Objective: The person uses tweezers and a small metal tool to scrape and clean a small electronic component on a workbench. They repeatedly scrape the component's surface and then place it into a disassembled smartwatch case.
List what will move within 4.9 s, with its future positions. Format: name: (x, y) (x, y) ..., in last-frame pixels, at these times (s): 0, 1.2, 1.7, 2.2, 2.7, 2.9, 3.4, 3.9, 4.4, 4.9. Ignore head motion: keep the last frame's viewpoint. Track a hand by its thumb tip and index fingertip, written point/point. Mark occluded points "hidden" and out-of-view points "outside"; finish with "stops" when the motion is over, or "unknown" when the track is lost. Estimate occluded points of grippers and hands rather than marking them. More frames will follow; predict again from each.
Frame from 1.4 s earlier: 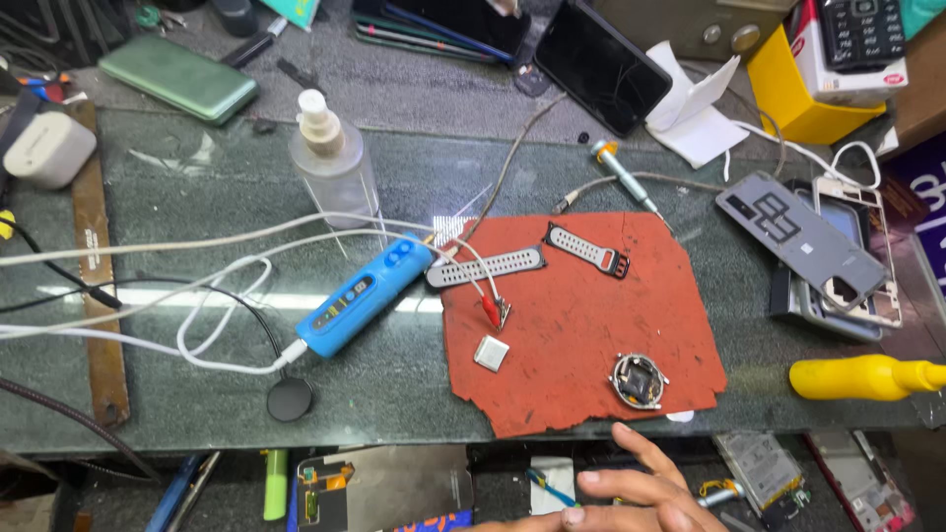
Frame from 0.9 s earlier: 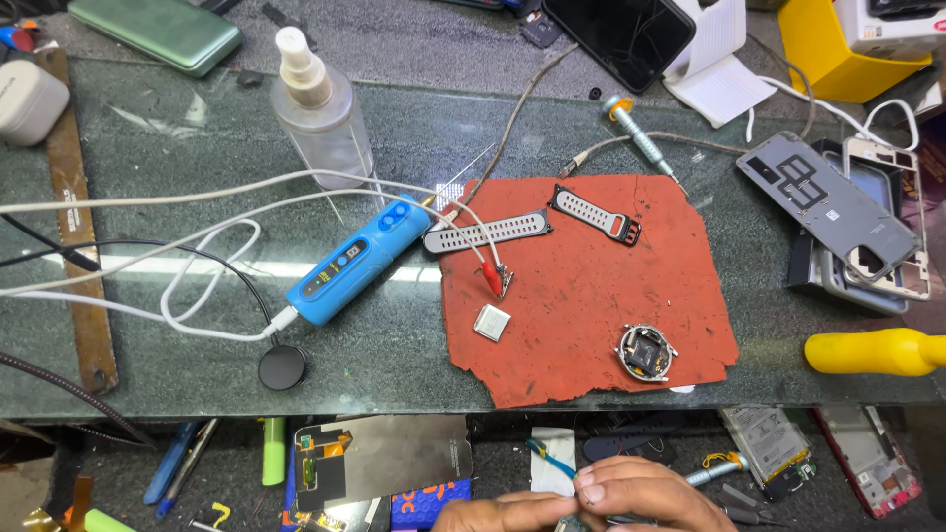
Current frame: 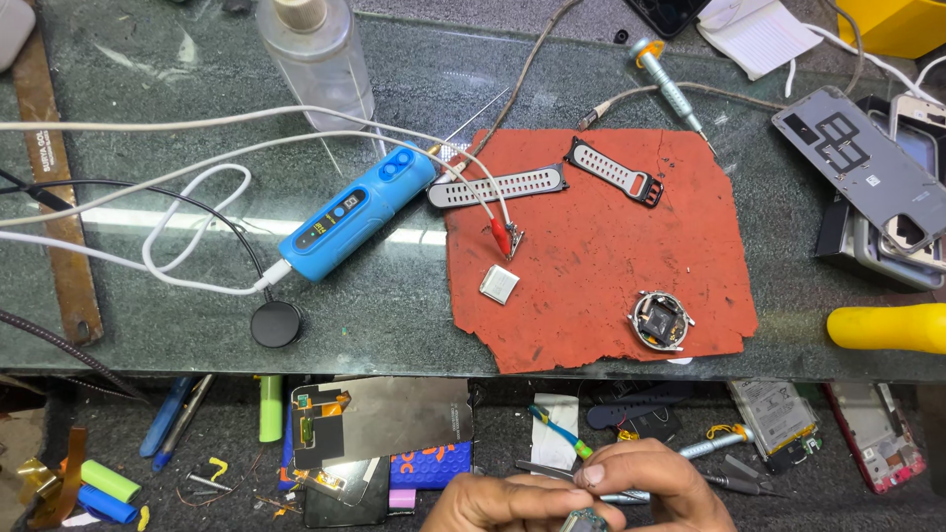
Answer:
left hand: outside/(577, 505) outside/(586, 504) outside/(588, 501) outside/(587, 520) outside outside outside stops
right hand: (625, 530)/(605, 475) (629, 487)/(596, 472) (634, 502)/(608, 478) outside/(598, 523) outside/(628, 508) outside/(628, 513) outside/(625, 516) outside/(623, 519) outside/(617, 515) outside

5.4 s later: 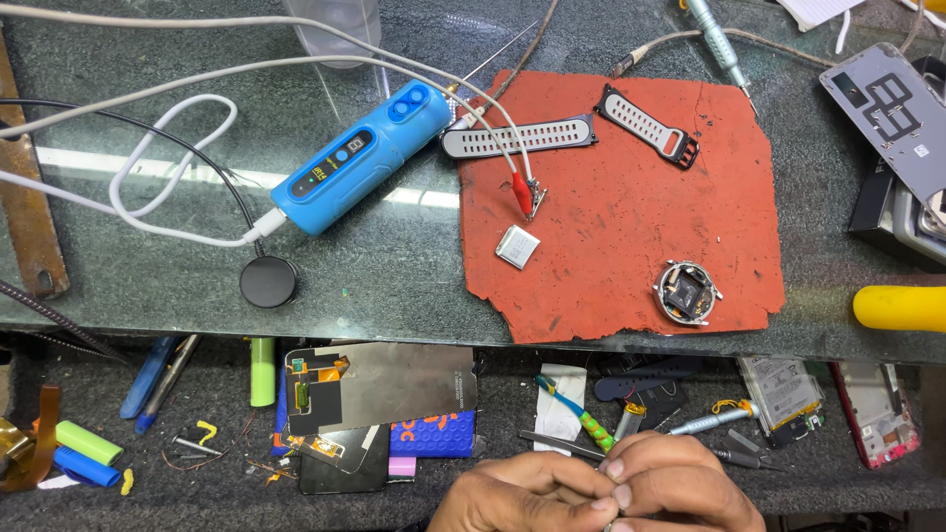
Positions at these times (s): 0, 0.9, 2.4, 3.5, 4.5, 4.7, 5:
left hand: (591, 524)/(607, 511) (586, 525)/(603, 510) outside/(596, 479) outside/(610, 498) outside/(602, 484) outside/(604, 485) outside/(606, 492)
right hand: outside/(615, 515) outside/(613, 519) (602, 487)/(617, 472) (619, 520)/(641, 496) (610, 500)/(626, 483) (616, 498)/(630, 480) (621, 513)/(629, 489)

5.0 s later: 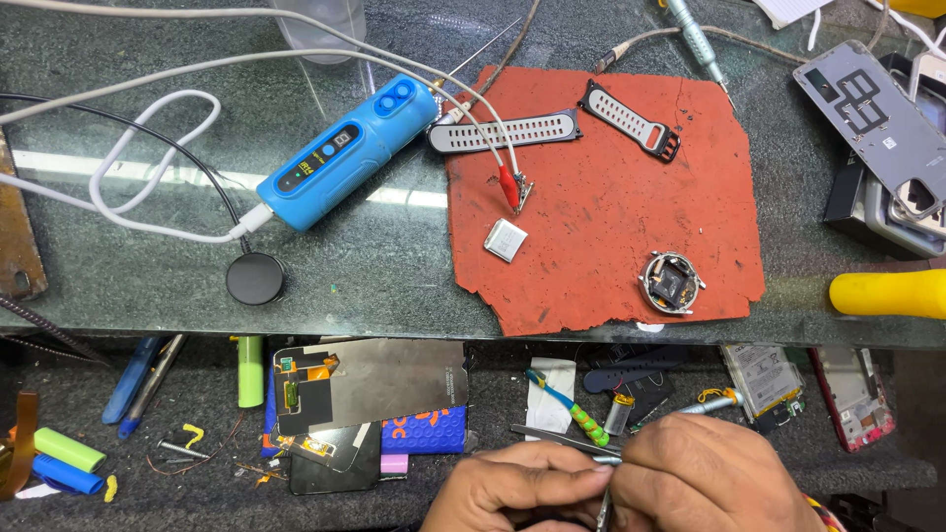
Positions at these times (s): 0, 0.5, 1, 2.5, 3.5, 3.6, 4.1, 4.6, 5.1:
small teal circuit board: (605, 510) (595, 504) (591, 488) (589, 487) (587, 481) (589, 485) (588, 480) (594, 481) (598, 487)
left hand: outside/(599, 481) outside/(597, 471) (580, 531)/(591, 466) (571, 519)/(588, 457) (579, 522)/(587, 457) (579, 522)/(587, 458) (577, 516)/(588, 449) (586, 525)/(591, 456) (588, 529)/(598, 464)
right hand: (615, 501)/(623, 476) (613, 516)/(610, 473) (602, 478)/(614, 463) (618, 488)/(631, 458) (595, 472)/(615, 453) (598, 471)/(612, 455) (608, 471)/(620, 449) (599, 463)/(619, 450) (615, 489)/(614, 449)

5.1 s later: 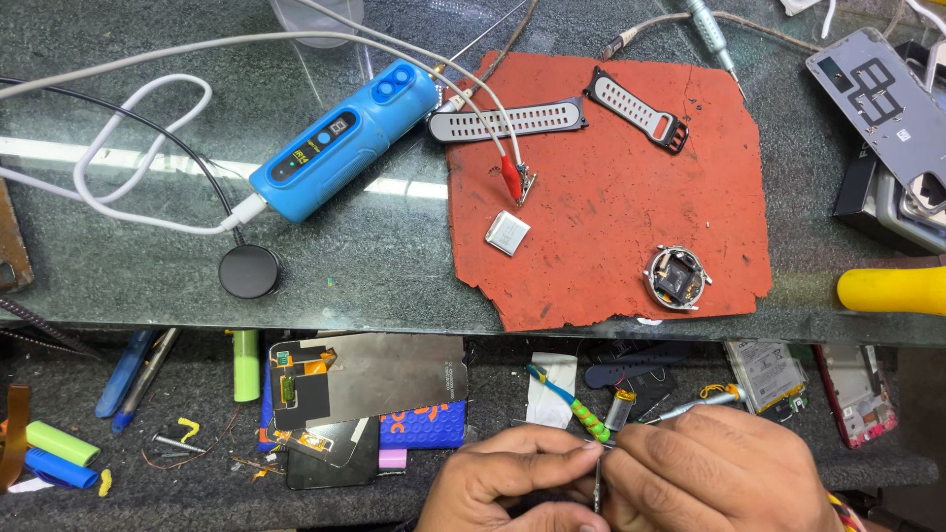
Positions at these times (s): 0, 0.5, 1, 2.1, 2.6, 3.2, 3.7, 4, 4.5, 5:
small teal circuit board: (597, 485) (599, 493) (592, 482) (599, 507) (594, 505) (596, 512) (598, 494) (598, 494) (592, 475) (600, 459)
left hand: (586, 526)/(597, 460) (574, 512)/(604, 465) (577, 514)/(592, 451) (573, 510)/(620, 485) (561, 501)/(616, 483) (562, 524)/(611, 479) outside/(592, 462) outside/(594, 458) (604, 514)/(591, 451) (577, 488)/(571, 431)
right hand: (614, 487)/(615, 448) (639, 529)/(639, 491) (615, 501)/(615, 470) (683, 511)/(706, 526) (769, 517)/outside (650, 496)/(678, 496) (627, 523)/(615, 488) (616, 514)/(610, 483) (619, 485)/(601, 460) (630, 461)/(605, 447)

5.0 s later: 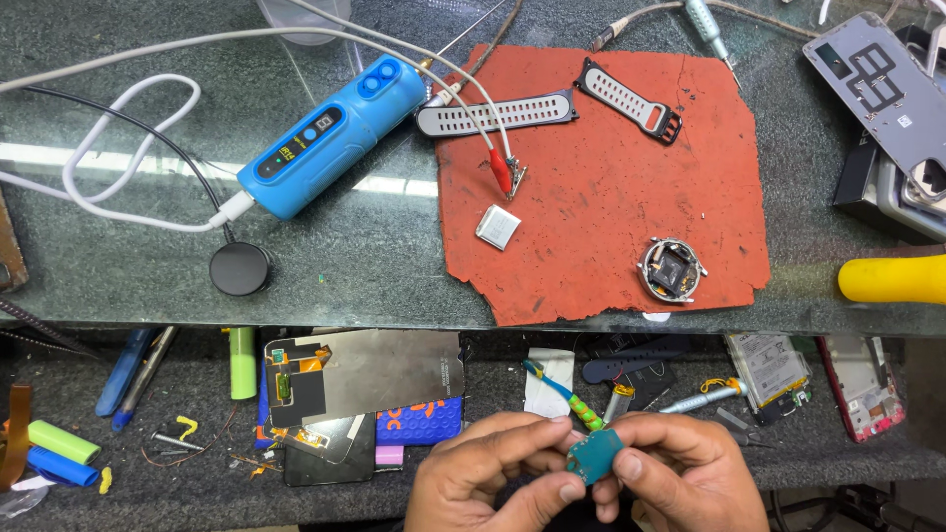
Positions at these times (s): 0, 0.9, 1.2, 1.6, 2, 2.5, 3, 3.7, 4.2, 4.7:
small teal circuit board: (594, 457) (573, 330) (583, 256) (562, 258) (571, 277) (571, 279) (569, 279) (567, 275) (565, 278) (565, 269)
metal tweezers: (569, 433) (569, 433) (565, 435) (614, 449) (732, 396) (673, 334) (652, 316) (650, 320) (663, 318) (683, 332)
white tissue scrap: (547, 390) (547, 390) (547, 390) (566, 406) (542, 383) hidden hidden hidden hidden hidden
left hand: (568, 486)/(562, 428) (558, 342)/(551, 313) (590, 281)/(584, 235) (580, 308)/(563, 258) (570, 317)/(567, 278) (573, 319)/(560, 284) (573, 313)/(556, 286) (571, 310)/(554, 285) (562, 309)/(553, 292) (556, 314)/(558, 277)
right hand: (626, 459)/(601, 444) (622, 422)/(619, 400) (576, 458)/(570, 430) (599, 459)/(601, 430) (776, 434)/(745, 397) (615, 314)/(645, 312) (599, 302)/(627, 298) (603, 304)/(629, 304) (623, 309)/(646, 312) (632, 326)/(659, 313)

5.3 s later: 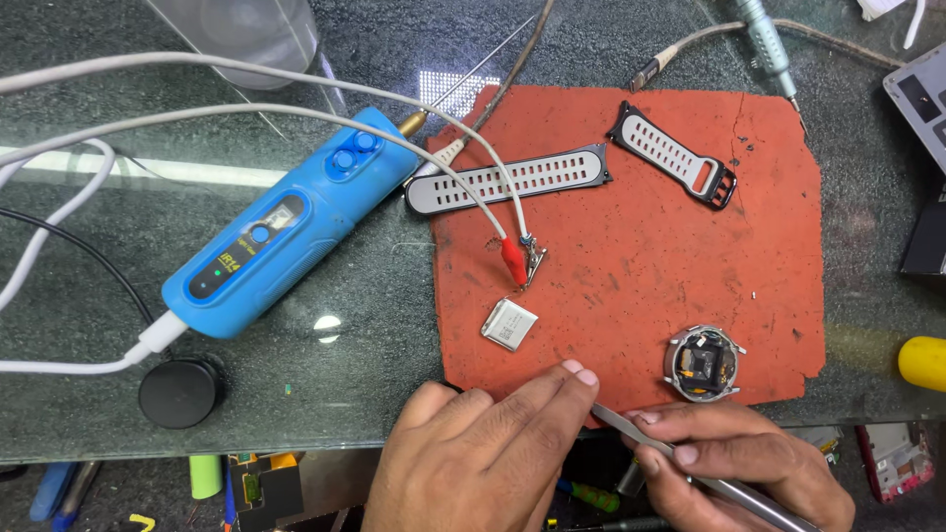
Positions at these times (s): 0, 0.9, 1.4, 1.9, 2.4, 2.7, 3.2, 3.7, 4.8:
metal tweezers: (712, 479) (706, 486) (707, 487) (707, 487) (704, 486) (706, 487) (709, 485) (713, 485) (648, 491)
right hand: (652, 440)/(685, 438) (637, 454)/(675, 446) (638, 449)/(678, 449) (640, 449)/(673, 450) (636, 448)/(672, 451) (639, 448)/(672, 447) (642, 456)/(673, 456) (647, 456)/(677, 456) (618, 489)/(648, 488)

